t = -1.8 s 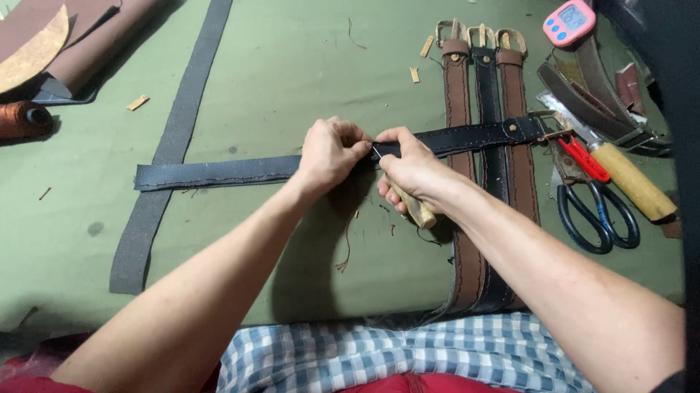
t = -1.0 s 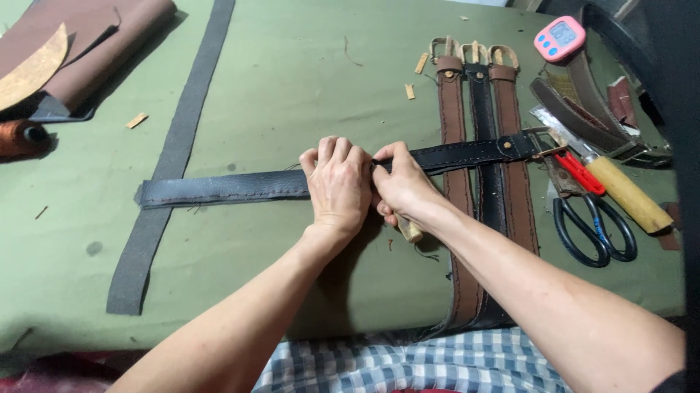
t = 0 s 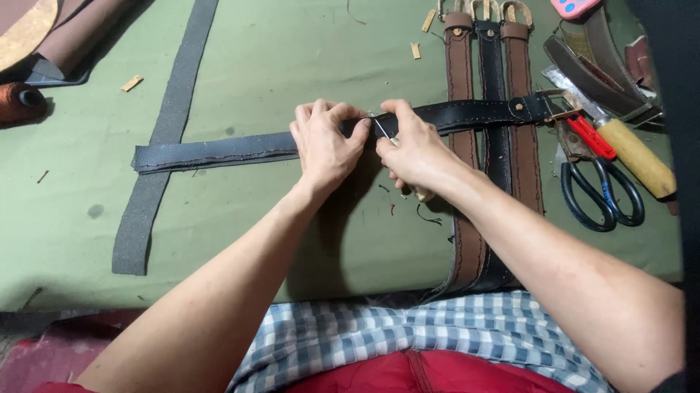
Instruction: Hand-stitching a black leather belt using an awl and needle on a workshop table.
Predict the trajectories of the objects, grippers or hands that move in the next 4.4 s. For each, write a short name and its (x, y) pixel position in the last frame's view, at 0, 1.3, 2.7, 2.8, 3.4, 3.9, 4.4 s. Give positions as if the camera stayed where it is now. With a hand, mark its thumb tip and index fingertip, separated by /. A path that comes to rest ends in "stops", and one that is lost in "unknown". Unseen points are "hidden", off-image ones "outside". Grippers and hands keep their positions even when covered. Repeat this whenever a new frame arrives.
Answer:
wooden-handled awl: (400, 155) (402, 151) (395, 166) (397, 171) stops
left hand: (367, 127)/(365, 122) (375, 128)/(353, 103) (370, 122)/(367, 117) (370, 122)/(368, 119) (364, 111)/(363, 110) (365, 108)/(352, 117) (380, 106)/(375, 104)
right hand: (386, 144)/(389, 110) (385, 145)/(390, 110) (394, 130)/(384, 112) (380, 128)/(386, 109) (378, 145)/(386, 106) stops

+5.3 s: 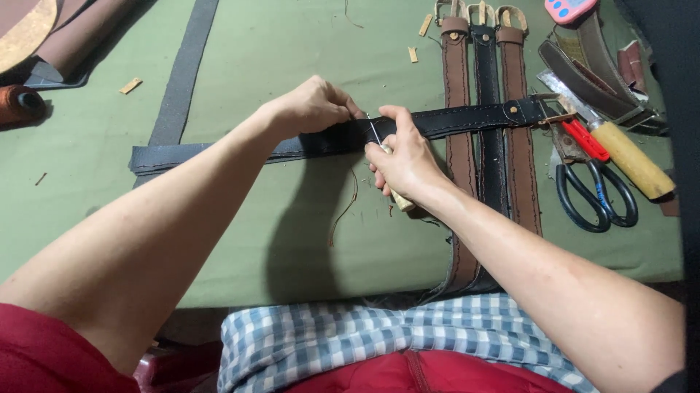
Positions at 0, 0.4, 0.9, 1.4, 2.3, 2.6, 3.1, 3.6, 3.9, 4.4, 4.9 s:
wooden-handled awl: (393, 170) (393, 170) (391, 171) (391, 171) (401, 163) (399, 173) (423, 167) (561, 106) (538, 100) (388, 110) (380, 110)
left hand: (349, 119)/(362, 121) (342, 109)/(362, 121) (354, 104)/(353, 115) (368, 121)/(363, 115) (362, 117)/(356, 122) stops
right hand: (372, 147)/(384, 115) (374, 147)/(382, 109) (372, 148)/(381, 109) (372, 146)/(384, 123) (377, 137)/(378, 120) (378, 148)/(381, 118) (395, 132)/(404, 110) (557, 123)/(565, 74) (522, 110)/(532, 83) (376, 126)/(371, 122) (370, 121)/(370, 122)

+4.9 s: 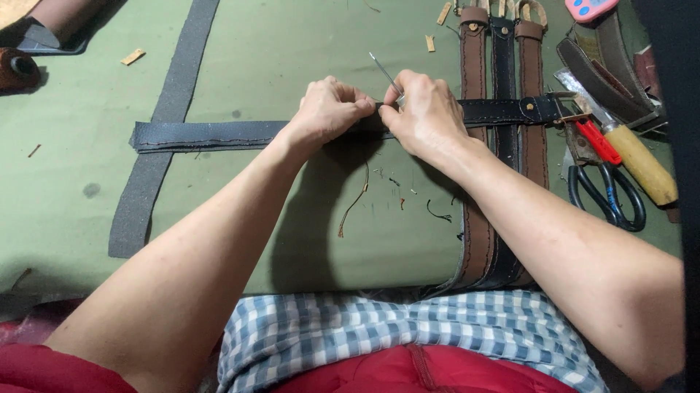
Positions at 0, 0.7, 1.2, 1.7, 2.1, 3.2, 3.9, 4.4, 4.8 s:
wooden-handled awl: (401, 99) (411, 110) (410, 113) (414, 120) (416, 120) (406, 106) (418, 137) (425, 138) (410, 125)
left hand: (375, 107)/(374, 107) (377, 110)/(371, 107) (374, 113)/(370, 113) (376, 111)/(371, 112) (374, 111)/(371, 114) (373, 112)/(369, 115) (362, 112)/(365, 111) (382, 107)/(371, 116) (374, 106)/(369, 110)
right hand: (390, 110)/(390, 111) (389, 116)/(395, 126) (393, 115)/(400, 112) (387, 105)/(389, 123) (399, 116)/(396, 120) (398, 114)/(394, 113) (384, 119)/(389, 113) (394, 117)/(396, 113) (395, 131)/(390, 138)

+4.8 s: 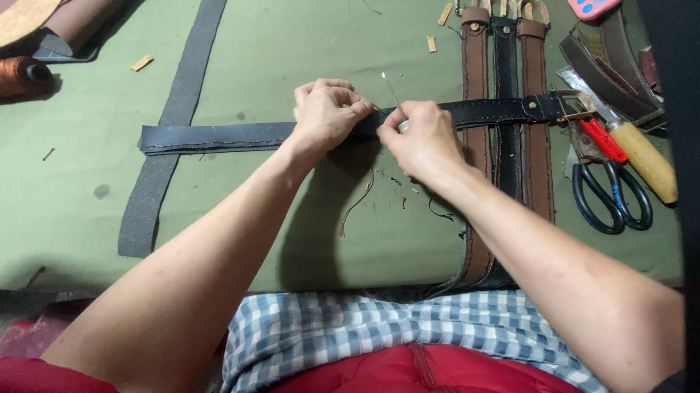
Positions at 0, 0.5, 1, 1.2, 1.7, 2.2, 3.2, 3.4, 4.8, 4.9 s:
wooden-handled awl: (405, 126) (419, 132) (413, 114) (412, 117) (409, 128) (412, 128) (416, 129) (416, 130) stops
brown stitching thread: (362, 196) (380, 182) (385, 170) (386, 166) stops
left hand: (370, 107)/(365, 111) (370, 109)/(367, 112) (373, 109)/(369, 109) (372, 107)/(369, 109) (371, 111)/(372, 105) (358, 115)/(372, 102) (376, 115)/(376, 112) (379, 117)/(375, 114) stops
right hand: (390, 132)/(385, 139) (395, 127)/(395, 128) (392, 112)/(388, 115) (388, 108)/(388, 111) (381, 109)/(384, 109) (384, 110)/(385, 110) (383, 109)/(386, 111) (382, 111)/(385, 112) stops

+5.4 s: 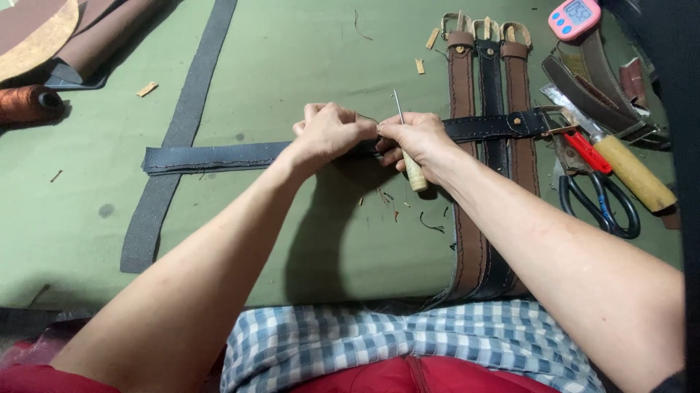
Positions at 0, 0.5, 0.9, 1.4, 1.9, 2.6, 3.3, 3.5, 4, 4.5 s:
wooden-handled awl: (408, 151) (412, 150) (439, 132) stops
brown stitching thread: (374, 123) (354, 126) (298, 170) (343, 138) (335, 143) (370, 133) (329, 133) (331, 131) (343, 130) (348, 129)
left hand: (379, 132)/(364, 139) (282, 147)/(283, 168) (342, 107)/(354, 94) (339, 115)/(335, 113) (295, 130)/(296, 127) (351, 138)/(344, 137) (229, 164)/(220, 159) (235, 133)/(242, 131) (317, 125)/(304, 123) (340, 112)/(345, 115)
right hand: (379, 129)/(379, 131) (384, 128)/(383, 131) (412, 133)/(415, 127) stops

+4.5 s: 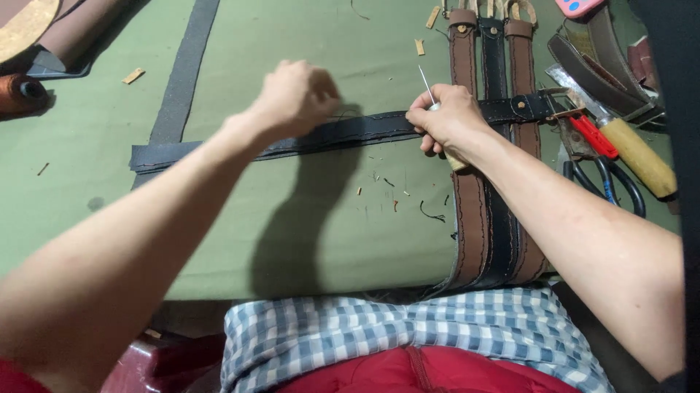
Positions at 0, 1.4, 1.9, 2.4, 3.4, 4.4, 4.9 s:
wooden-handled awl: (439, 116) (439, 116) (439, 117) (439, 118) (446, 130) (400, 165) (399, 164)
brown stitching thread: (345, 116) (359, 122) (356, 123) (397, 197) (396, 190) (396, 210) (396, 210)
left hand: (335, 97)/(341, 101) (348, 121)/(342, 119) (338, 121)/(323, 122) (335, 120)/(338, 115) (363, 123)/(362, 121) stops
right hand: (412, 118)/(413, 112) (414, 118)/(416, 114) (415, 119)/(415, 115) (416, 121)/(416, 117) (439, 92)/(437, 85) (384, 139)/(386, 110) (381, 138)/(384, 110)

